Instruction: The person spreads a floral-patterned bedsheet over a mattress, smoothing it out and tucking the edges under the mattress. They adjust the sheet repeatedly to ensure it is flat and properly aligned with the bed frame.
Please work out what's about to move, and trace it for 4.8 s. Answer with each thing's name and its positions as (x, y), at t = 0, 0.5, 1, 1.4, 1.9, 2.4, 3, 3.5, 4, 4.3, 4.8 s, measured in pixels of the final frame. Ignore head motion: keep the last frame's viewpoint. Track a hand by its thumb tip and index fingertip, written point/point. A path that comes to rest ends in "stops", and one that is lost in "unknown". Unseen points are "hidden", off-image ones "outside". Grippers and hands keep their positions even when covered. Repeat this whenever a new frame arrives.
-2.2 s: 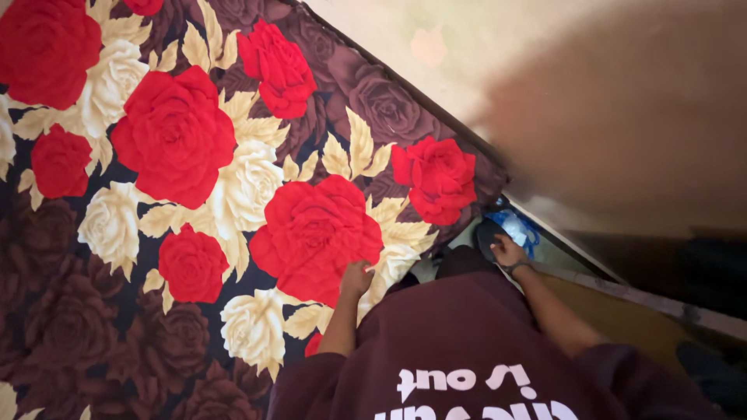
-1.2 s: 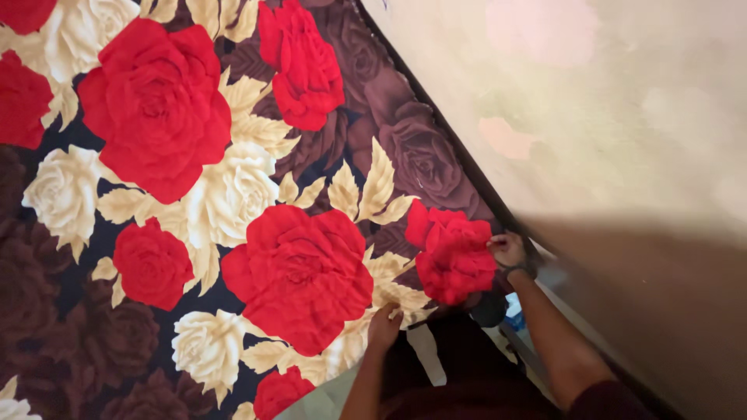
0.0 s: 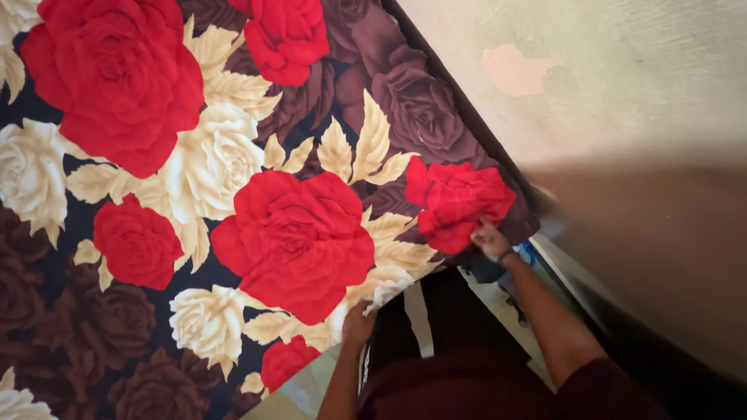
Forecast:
rose-patterned bedsheet: (210, 181) (177, 211) (105, 312) (175, 259) (175, 259) (175, 259) (175, 259) (175, 259) (156, 284) (181, 292) (197, 298)
left hand: (377, 307)/(372, 297) (357, 326)/(353, 316) (319, 353)/(315, 339) (334, 401)/(332, 384) outside outside outside outside outside (218, 392)/(211, 383) (215, 385)/(214, 378)
right hand: (468, 231)/(472, 209) (440, 267)/(438, 250) (424, 334)/(424, 312) (414, 376)/(412, 351) outside outside outside outside outside/(276, 399) (262, 384)/(263, 371) (267, 377)/(263, 355)

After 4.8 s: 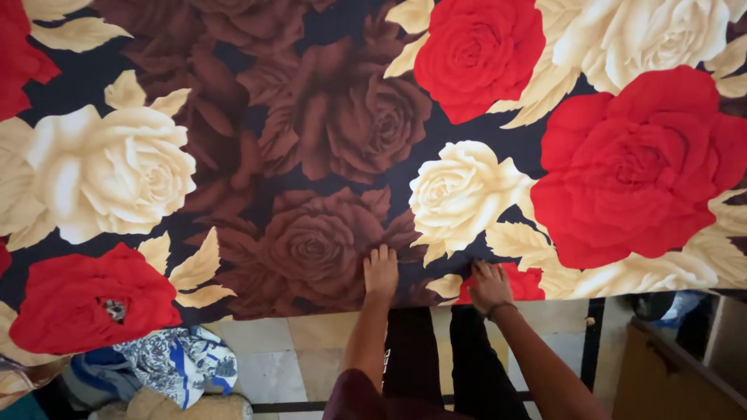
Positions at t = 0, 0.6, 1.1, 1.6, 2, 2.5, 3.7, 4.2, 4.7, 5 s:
rose-patterned bedsheet: (356, 152) (365, 151) (392, 139) (367, 114) (367, 114) (367, 114) outside outside outside outside
left hand: (392, 261)/(390, 253) (442, 287)/(440, 276) (443, 328)/(442, 322) (440, 376)/(436, 373) (428, 404)/(426, 390) outside (106, 417)/(105, 406) (18, 364)/(14, 350) outside outside
right hand: (470, 288)/(473, 262) (521, 290)/(523, 270) (530, 352)/(531, 334) (616, 415)/(618, 395) (562, 401)/(563, 377) outside/(413, 397) (68, 418)/(75, 389) (65, 388)/(86, 364) (103, 361)/(121, 341) (92, 358)/(112, 338)

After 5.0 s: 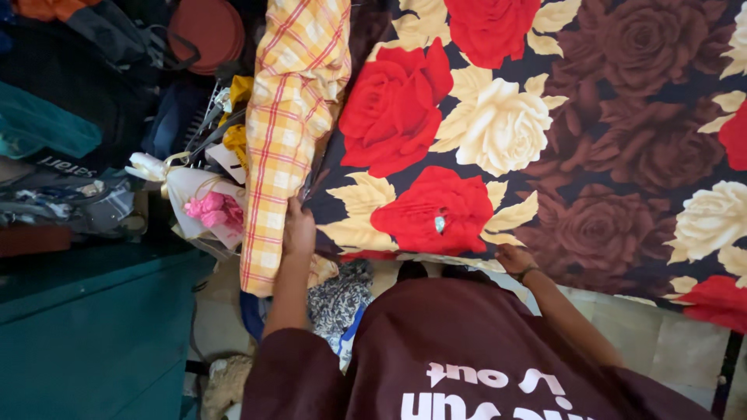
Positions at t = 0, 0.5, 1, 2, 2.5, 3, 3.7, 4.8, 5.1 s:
rose-patterned bedsheet: (543, 140) (555, 140) (560, 145) (562, 117) (533, 72) (526, 71) (537, 64) (526, 106) (528, 113)
left hand: (305, 207)/(296, 200) (333, 231)/(330, 218) (349, 217)/(346, 188) (388, 247)/(381, 242) (365, 112)/(368, 84) (356, 125)/(348, 110) (351, 74)/(338, 72) (349, 173)/(329, 150) (368, 207)/(369, 182)
right hand: (490, 252)/(495, 244) (497, 260)/(501, 252) (495, 259)/(500, 251) (486, 241)/(486, 228) (444, 214)/(447, 206) (441, 202)/(447, 197) (437, 190)/(441, 184) (439, 216)/(442, 209) (445, 220)/(449, 210)

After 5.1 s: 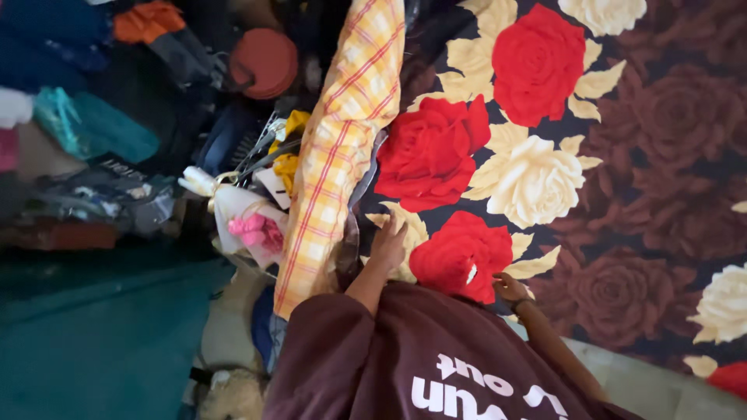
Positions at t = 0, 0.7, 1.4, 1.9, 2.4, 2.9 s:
rose-patterned bedsheet: (566, 175) (608, 200) (554, 204) stops
left hand: (400, 246)/(403, 221) (418, 281)/(416, 264) (441, 345)/(443, 341) (446, 393)/(444, 391) outside outside
right hand: (477, 269)/(481, 259) (507, 289)/(508, 274) (525, 375)/(527, 362) (533, 400)/(530, 386) outside/(471, 409) outside/(413, 411)

